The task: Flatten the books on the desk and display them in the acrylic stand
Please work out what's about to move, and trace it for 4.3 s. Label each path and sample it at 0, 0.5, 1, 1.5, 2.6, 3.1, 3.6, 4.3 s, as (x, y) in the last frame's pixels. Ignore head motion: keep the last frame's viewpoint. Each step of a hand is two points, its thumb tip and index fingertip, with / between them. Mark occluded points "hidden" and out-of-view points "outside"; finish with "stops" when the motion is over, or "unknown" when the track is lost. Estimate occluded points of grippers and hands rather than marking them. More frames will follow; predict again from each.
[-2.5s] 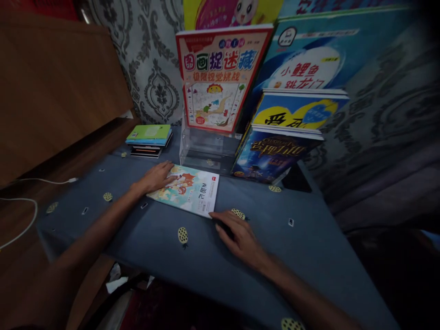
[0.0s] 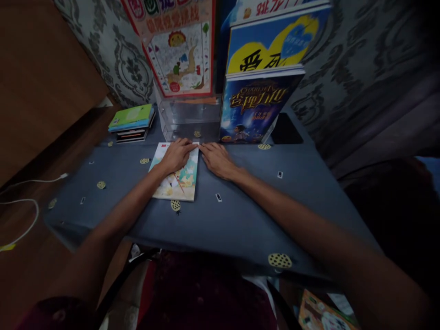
white and teal Journey to the West book: (175, 171) (172, 170) (172, 170) (171, 171) (175, 174) (180, 178) (176, 184) (187, 188)
left hand: (188, 152)/(198, 147) (187, 203)/(196, 189) (185, 198)/(194, 191) (183, 200)/(191, 190) (158, 152)/(153, 147) (162, 152)/(162, 150) unknown
right hand: (201, 154)/(195, 147) (201, 155)/(196, 148) (204, 187)/(187, 186) (199, 198)/(185, 199) (187, 161)/(189, 150) (187, 161)/(188, 148) (195, 151)/(195, 147) (217, 228)/(201, 222)

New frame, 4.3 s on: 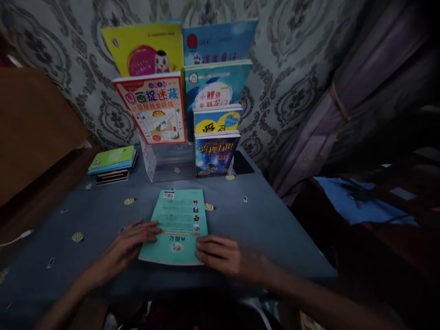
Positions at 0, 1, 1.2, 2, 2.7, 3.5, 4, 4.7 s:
white and teal Journey to the West book: (177, 225) (167, 226) (167, 227) (167, 226) (167, 220) (167, 211) stops
left hand: (145, 242)/(159, 240) (195, 216)/(188, 214) (195, 214)/(188, 215) (195, 215)/(189, 214) (175, 213)/(175, 198) (172, 203)/(172, 191) (128, 203)/(126, 195) (155, 222)/(158, 208)
right hand: (207, 258)/(193, 255) (213, 191)/(208, 190) (214, 191)/(209, 187) (209, 199)/(201, 195) (188, 204)/(182, 196) (192, 197)/(192, 186) (188, 213)/(185, 199) (192, 218)/(180, 209)

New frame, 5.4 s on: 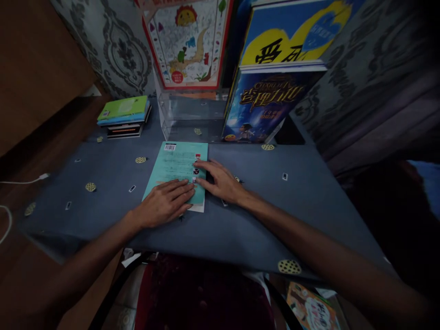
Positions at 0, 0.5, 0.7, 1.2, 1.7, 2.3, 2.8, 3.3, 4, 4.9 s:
left hand: (189, 206)/(198, 193) (193, 213)/(196, 195) (191, 204)/(197, 190) (156, 161)/(156, 152) (154, 164)/(155, 155) (198, 162)/(203, 155) (199, 152)/(207, 146) (169, 153)/(176, 146) (192, 209)/(208, 204) (154, 197)/(159, 180)
right hand: (197, 178)/(190, 165) (192, 211)/(190, 171) (192, 211)/(189, 170) (209, 168)/(206, 154) (279, 164)/(280, 151) (225, 176)/(215, 170) (207, 156)/(197, 154) (204, 155)/(199, 145) (198, 159)/(200, 146) (189, 206)/(179, 192)

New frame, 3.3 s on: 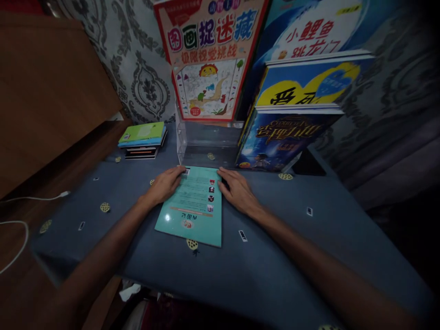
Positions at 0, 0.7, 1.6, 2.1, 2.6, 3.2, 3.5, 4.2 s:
left hand: (183, 176)/(190, 169) (208, 241)/(225, 237) (167, 223)/(172, 204) (190, 251)/(197, 238) (205, 257)/(217, 245) (207, 260)/(218, 245) (209, 260)/(223, 245) (189, 200)/(195, 191)
right hand: (219, 181)/(213, 170) (212, 184)/(214, 170) (204, 237)/(192, 220) (206, 244)/(197, 217) (216, 217)/(203, 200) (215, 216)/(202, 201) (214, 212)/(204, 200) (215, 181)/(212, 170)

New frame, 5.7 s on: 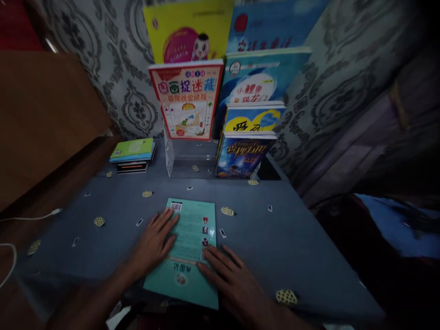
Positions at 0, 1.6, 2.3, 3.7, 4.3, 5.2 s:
white and teal Journey to the West book: (186, 249) (193, 183) (190, 168) (188, 85) (187, 97) (189, 107)
left hand: (172, 232)/(180, 215) (167, 175)/(177, 176) (175, 161)/(174, 162) (171, 80)/(169, 90) (166, 87)/(155, 88) (162, 87)/(166, 94)
right hand: (219, 283)/(195, 264) (209, 184)/(206, 176) (209, 169)/(207, 169) (207, 96)/(212, 87) (215, 58)/(215, 24) (212, 67)/(206, 64)

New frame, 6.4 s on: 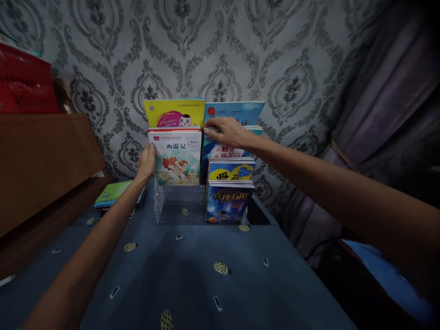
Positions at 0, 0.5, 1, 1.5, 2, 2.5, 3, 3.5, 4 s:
lime green book: (115, 192) (115, 192) (115, 192) (115, 192) (115, 192) (118, 192) (116, 197) (117, 204) (119, 240)
left hand: (152, 143)/(158, 149) (155, 144)/(153, 143) (212, 132)/(209, 129) (209, 131)/(205, 131) (139, 163)/(142, 159) (142, 198)/(136, 190) (130, 207)/(130, 200) (123, 219)/(129, 212) (119, 261)/(132, 247)
right hand: (205, 132)/(201, 131) (215, 134)/(215, 128) (247, 133)/(246, 135) (249, 135)/(246, 137) (255, 147)/(260, 140) (177, 249)/(167, 246) (170, 259)/(162, 261) stops

